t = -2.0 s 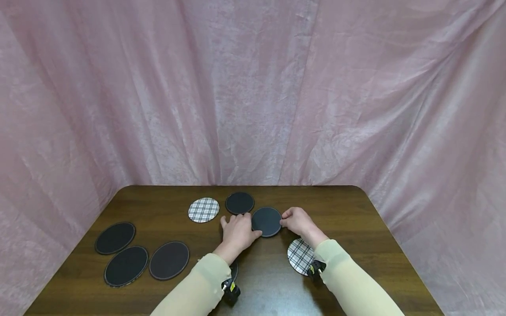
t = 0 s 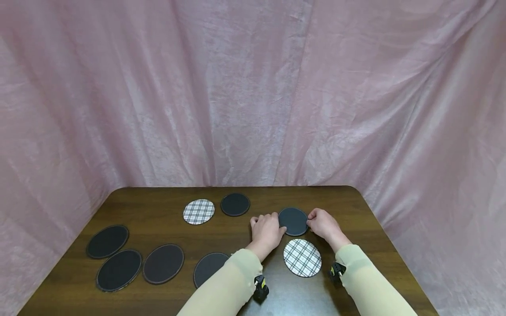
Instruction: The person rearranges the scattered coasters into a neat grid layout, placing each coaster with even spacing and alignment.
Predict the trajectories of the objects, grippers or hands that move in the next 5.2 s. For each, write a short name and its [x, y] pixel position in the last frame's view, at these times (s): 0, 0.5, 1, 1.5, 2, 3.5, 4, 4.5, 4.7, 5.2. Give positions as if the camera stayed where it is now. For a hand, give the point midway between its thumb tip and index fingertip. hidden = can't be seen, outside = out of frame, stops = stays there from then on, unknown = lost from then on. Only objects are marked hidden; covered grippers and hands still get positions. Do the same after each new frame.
left hand: [279, 224] [279, 223] [276, 223] [277, 238] [279, 253] [281, 264] [285, 261] stops
right hand: [305, 220] [305, 221] [306, 222] [306, 236] [307, 249] [309, 254] [312, 249] stops

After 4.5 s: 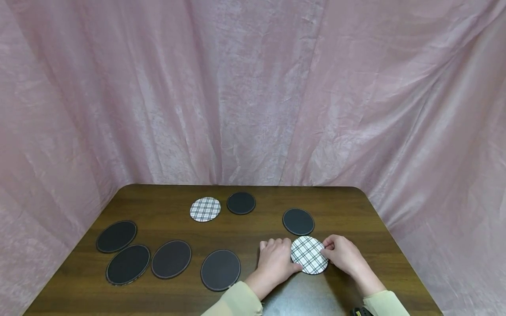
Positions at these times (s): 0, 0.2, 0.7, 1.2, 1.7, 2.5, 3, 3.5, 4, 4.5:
left hand: [292, 259] [293, 259] [293, 257] [293, 256] [293, 254] [263, 241] [237, 243] [218, 250] [212, 258] [213, 255]
right hand: [319, 249] [319, 247] [318, 246] [318, 246] [317, 243] [288, 235] [267, 239] [248, 249] [239, 256] [236, 258]

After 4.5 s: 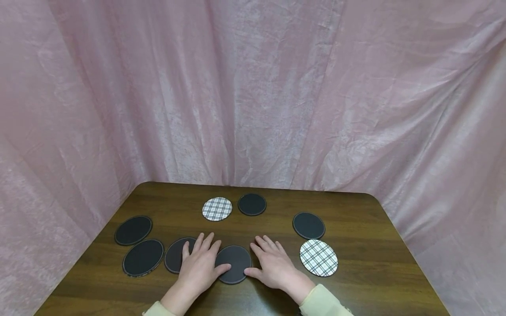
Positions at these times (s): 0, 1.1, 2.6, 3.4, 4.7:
dark brown round coaster: [233, 264] [233, 263] [241, 256] [265, 249] [279, 250]
left hand: [223, 254] [219, 264] [227, 255] [251, 247] [266, 247]
right hand: [246, 257] [245, 261] [252, 254] [275, 249] [289, 253]

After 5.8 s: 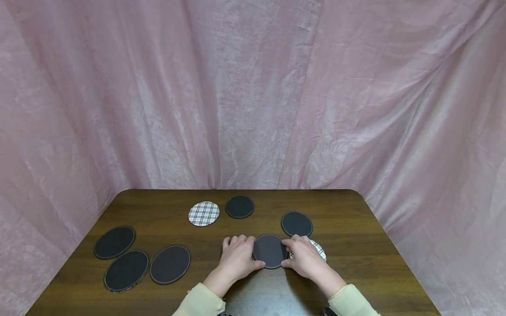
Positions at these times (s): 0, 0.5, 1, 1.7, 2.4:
left hand: [257, 253] [257, 253] [257, 252] [250, 234] [237, 210]
right hand: [279, 253] [279, 253] [279, 254] [275, 236] [264, 216]

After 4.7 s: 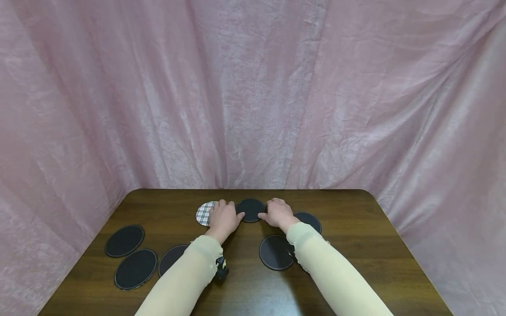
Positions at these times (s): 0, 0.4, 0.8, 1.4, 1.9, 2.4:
black round coaster: [251, 211] [250, 210] [250, 212] [251, 211] [254, 208] [263, 211]
left hand: [236, 210] [237, 212] [237, 214] [237, 214] [240, 208] [249, 210]
right hand: [261, 209] [258, 209] [259, 212] [260, 206] [265, 203] [275, 206]

